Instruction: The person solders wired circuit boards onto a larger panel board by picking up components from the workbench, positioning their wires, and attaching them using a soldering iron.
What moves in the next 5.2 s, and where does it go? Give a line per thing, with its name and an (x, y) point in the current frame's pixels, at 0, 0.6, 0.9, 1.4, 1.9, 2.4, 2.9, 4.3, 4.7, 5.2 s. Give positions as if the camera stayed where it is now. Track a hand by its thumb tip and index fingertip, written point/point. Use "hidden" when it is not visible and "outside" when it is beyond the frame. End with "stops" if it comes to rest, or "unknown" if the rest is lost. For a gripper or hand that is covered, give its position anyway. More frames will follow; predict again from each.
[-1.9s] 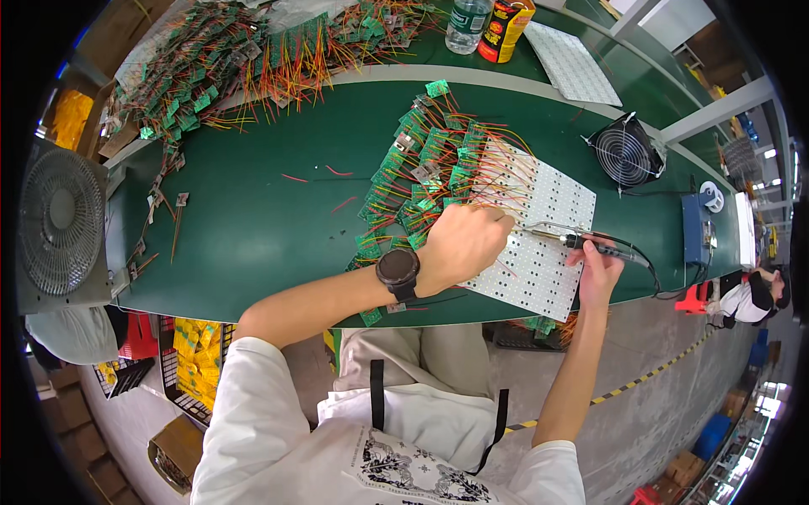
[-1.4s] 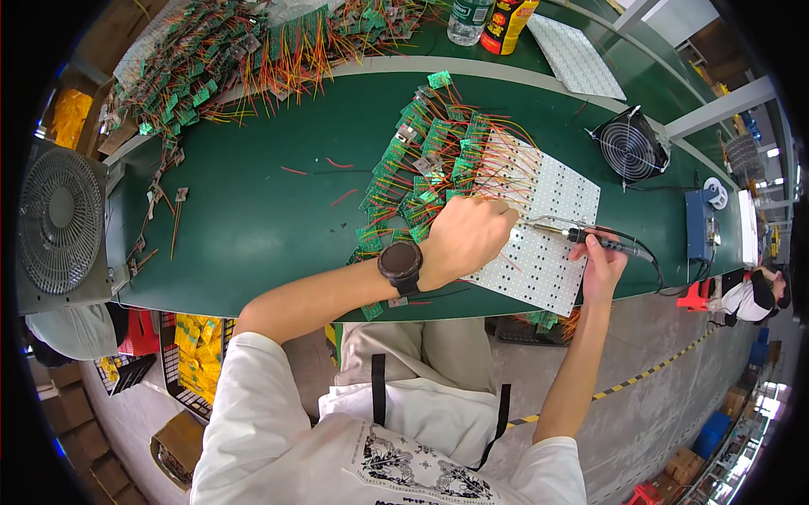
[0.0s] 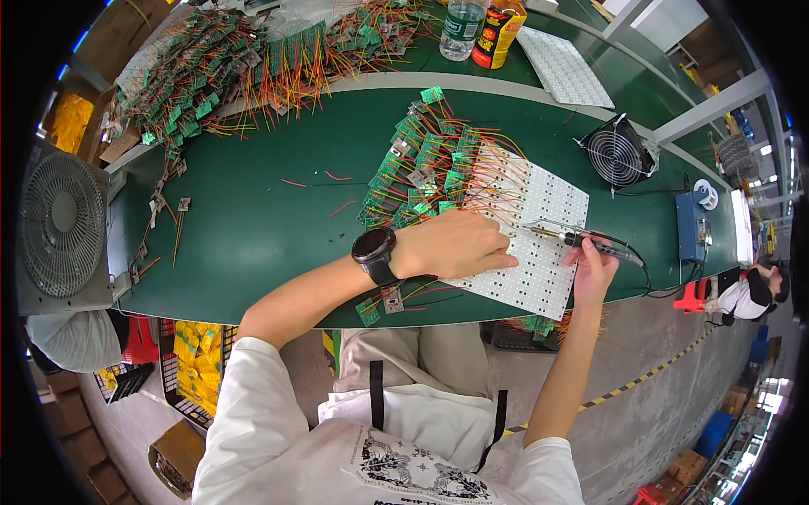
small green wired circuit board: (185, 205) (185, 205) (185, 205) (185, 205) (185, 205) (185, 205) (185, 205) (185, 212) (306, 233) (479, 266)
left hand: (504, 260)/(485, 252) (506, 251)/(504, 238) (510, 240)/(509, 235) (495, 238)/(490, 235) (492, 237)/(486, 235) (493, 237)/(485, 235) (491, 234)/(485, 230) (177, 212)/(186, 197) (294, 215)/(302, 217) (505, 247)/(496, 247)

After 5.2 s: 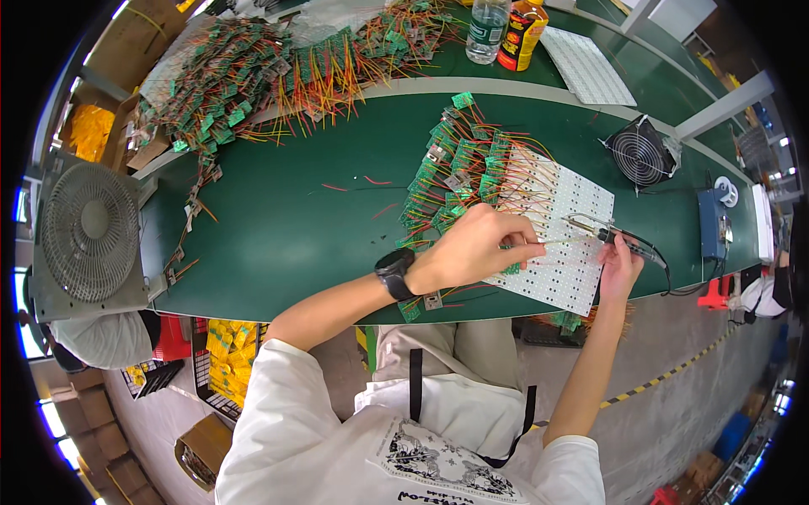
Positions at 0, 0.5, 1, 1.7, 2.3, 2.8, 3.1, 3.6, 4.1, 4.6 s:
soldering iron: (607, 235) (609, 236) (612, 236) (609, 235) (611, 242) (600, 258) (593, 258) (599, 256) (594, 258) (592, 258)
small green wired circuit board: (512, 266) (514, 234) hidden hidden hidden hidden hidden hidden hidden hidden
left hand: (536, 249)/(528, 248) (545, 227)/(551, 226) (536, 240)/(535, 238) (519, 248)/(521, 239) (511, 253)/(516, 243) (512, 255)/(520, 243) (511, 254)/(520, 242) (515, 263)/(527, 257) (521, 253)/(520, 249) (520, 251)/(521, 247)
right hand: (622, 236)/(619, 229) (622, 237)/(618, 231) (624, 237)/(622, 230) (622, 236)/(619, 230) (622, 245)/(623, 236) (614, 261)/(612, 251) (606, 260)/(605, 249) (611, 259)/(609, 250) (605, 260)/(605, 251) (603, 260)/(605, 249)

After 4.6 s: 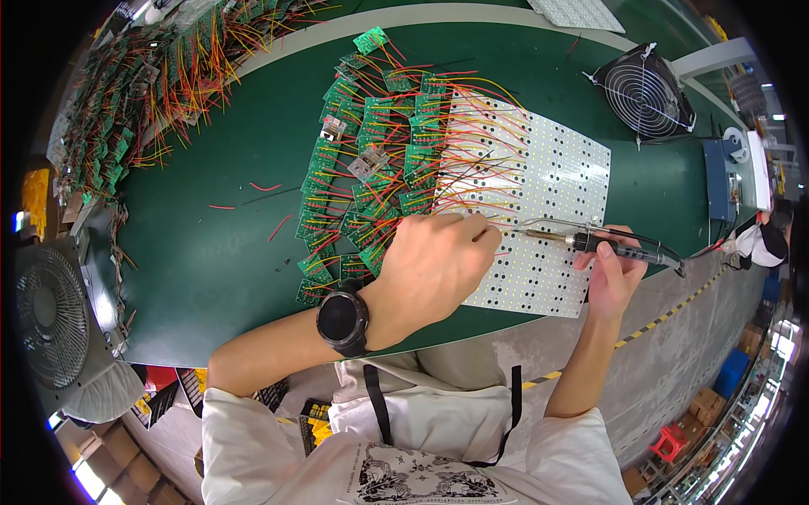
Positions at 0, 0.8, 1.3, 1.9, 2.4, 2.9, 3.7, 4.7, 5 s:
soldering iron: (585, 241) (583, 242) (591, 240) (593, 236) (586, 242) (585, 245) (588, 246) (594, 225) (589, 221)
left hand: (482, 247)/(483, 242) (479, 250)/(485, 237) (486, 248)/(488, 236) (495, 266)/(503, 250) (478, 256)/(484, 246) (475, 257)/(487, 238) unknown
right hand: (601, 246)/(603, 229) (599, 245)/(601, 230) (608, 244)/(607, 228) (609, 240)/(609, 224) (602, 244)/(602, 227) (600, 249)/(604, 231) (603, 250)/(604, 231) (607, 226)/(604, 214) (607, 222)/(602, 213)

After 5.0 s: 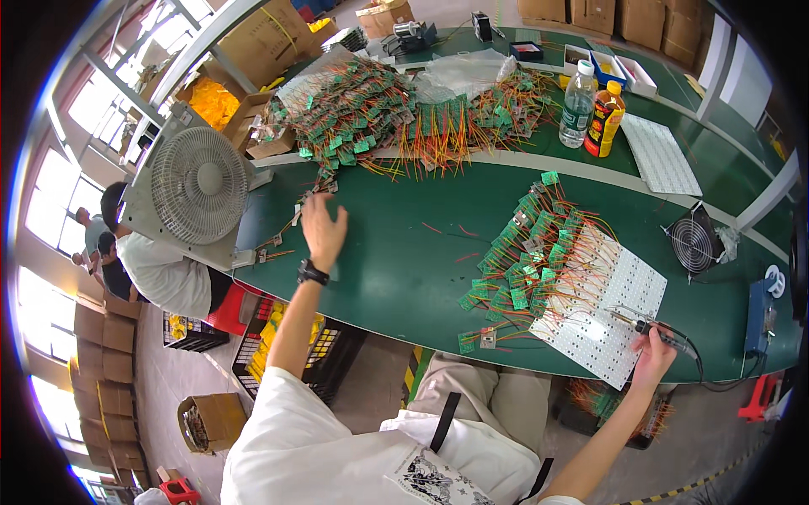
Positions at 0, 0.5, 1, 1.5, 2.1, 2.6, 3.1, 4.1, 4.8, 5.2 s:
small green wired circuit board: (277, 239) (277, 239) (277, 239) (277, 239) (277, 239) (277, 239) (277, 239) hidden (276, 258) (282, 253)
loose bunch of wired circuit boards: (310, 196) (327, 195) (363, 220) (355, 220) (362, 218) (374, 222) (364, 227) stops
left hand: (343, 208)/(332, 197) (337, 194)/(331, 186) (374, 193)/(370, 179) (384, 184)/(379, 172) (372, 170)/(368, 159) (380, 208)/(379, 195) (369, 182)/(364, 165) (292, 246)/(283, 238) (284, 258)/(274, 247) (284, 268)/(274, 259)

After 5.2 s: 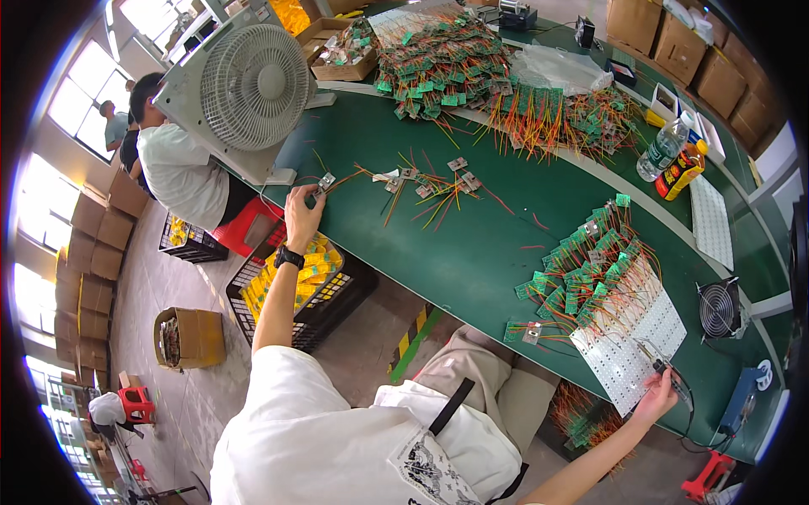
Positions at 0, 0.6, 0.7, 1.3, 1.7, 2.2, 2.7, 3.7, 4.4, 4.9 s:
small green wired circuit board: (326, 182) (325, 180) (324, 180) (337, 177) (417, 209) (430, 223) (460, 227) hidden hidden hidden
left hand: (323, 198)/(314, 187) (332, 181)/(319, 174) (331, 178)/(318, 174) (338, 169)/(340, 169) (419, 209)/(426, 210) (439, 224)/(434, 222) (475, 233)/(473, 225) (609, 343)/(610, 340) stops

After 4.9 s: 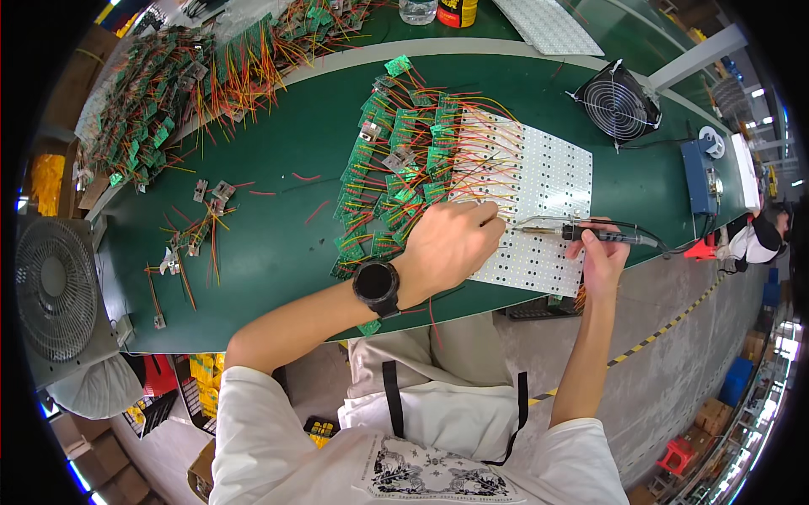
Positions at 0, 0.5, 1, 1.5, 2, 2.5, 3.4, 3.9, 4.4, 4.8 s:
left hand: (493, 238)/(490, 231) (492, 238)/(490, 232) (492, 238)/(487, 234) (493, 238)/(487, 235) (508, 248)/(509, 235) (463, 301)/(460, 297) (510, 252)/(512, 247) (479, 241)/(483, 231) (487, 247)/(492, 236) (484, 249)/(490, 236)
right hand: (587, 233)/(588, 220) (601, 231)/(600, 216) (589, 233)/(591, 218) (592, 233)/(592, 219) (603, 232)/(600, 218) (601, 230)/(600, 218) (603, 229)/(600, 216) (597, 229)/(595, 217) (594, 234)/(594, 220) (585, 238)/(589, 223)

